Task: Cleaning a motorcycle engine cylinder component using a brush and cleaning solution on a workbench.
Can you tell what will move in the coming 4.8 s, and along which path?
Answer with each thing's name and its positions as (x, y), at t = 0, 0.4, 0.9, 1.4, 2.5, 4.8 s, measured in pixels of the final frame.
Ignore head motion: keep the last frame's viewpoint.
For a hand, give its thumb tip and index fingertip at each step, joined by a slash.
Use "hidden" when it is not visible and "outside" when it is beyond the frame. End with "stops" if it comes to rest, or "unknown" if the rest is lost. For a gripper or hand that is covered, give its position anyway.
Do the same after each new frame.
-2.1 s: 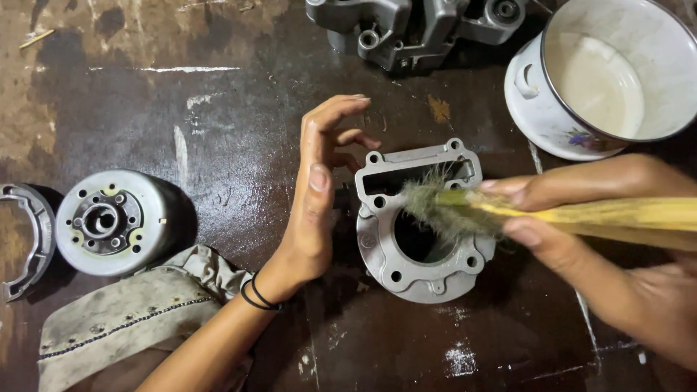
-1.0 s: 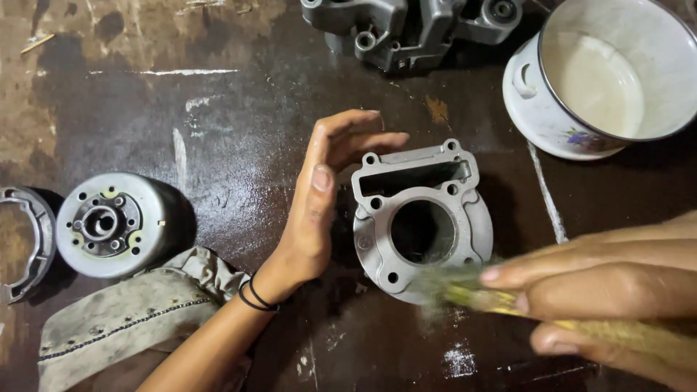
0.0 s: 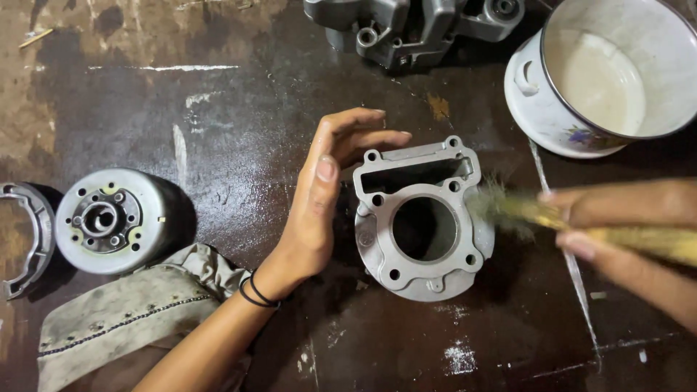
yellow paintbrush with red-tipped wooden handle: (604, 232) (585, 251) (579, 255) (563, 309) (549, 258) hidden
right hand: (564, 247)/(558, 233) (561, 276)/(556, 260) (550, 252)/(545, 264) (534, 281)/(529, 276) (527, 262)/(519, 244) unknown

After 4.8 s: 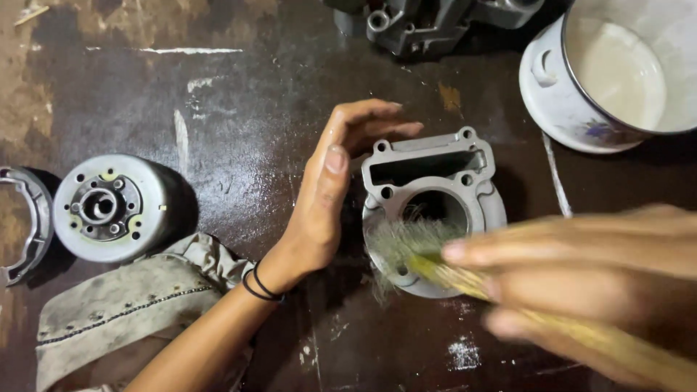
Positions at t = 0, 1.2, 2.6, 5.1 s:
yellow paintbrush with red-tipped wooden handle: hidden (530, 282) (588, 231) (600, 282)
left hand: (337, 156)/(388, 114) (311, 136)/(387, 112) (325, 144)/(390, 112) (328, 144)/(389, 116)

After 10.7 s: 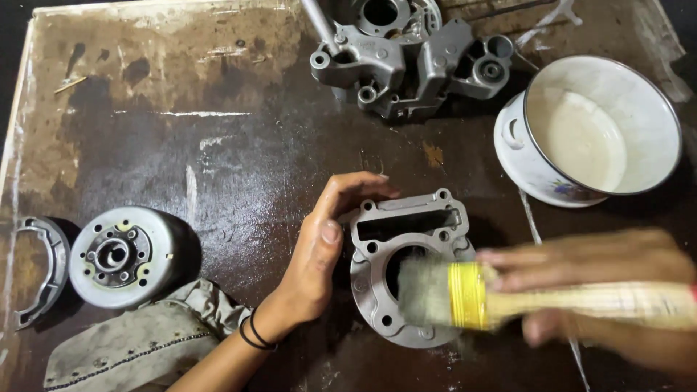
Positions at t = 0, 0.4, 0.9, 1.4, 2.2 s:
yellow paintbrush with red-tipped wooden handle: (544, 298) (534, 285) (533, 278) (513, 310) (517, 310)
right hand: (640, 263)/(616, 249) (515, 302)/(498, 274) (516, 292)/(498, 260) (500, 349)/(472, 293) (504, 352)/(471, 307)

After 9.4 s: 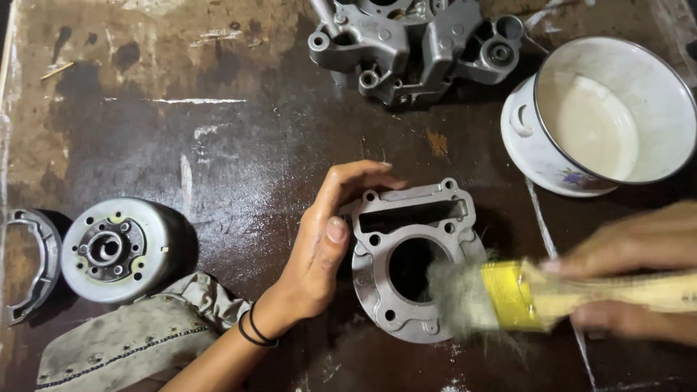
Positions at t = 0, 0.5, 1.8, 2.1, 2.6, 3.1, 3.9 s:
yellow paintbrush with red-tipped wooden handle: hidden (573, 290) (538, 262) (519, 320) (490, 372) (520, 312) (471, 265)
left hand: (338, 227)/(381, 166) (339, 226)/(382, 167) (342, 226)/(383, 166) (345, 224)/(384, 166) (339, 225)/(382, 167) (341, 224)/(384, 166) (311, 202)/(360, 148)

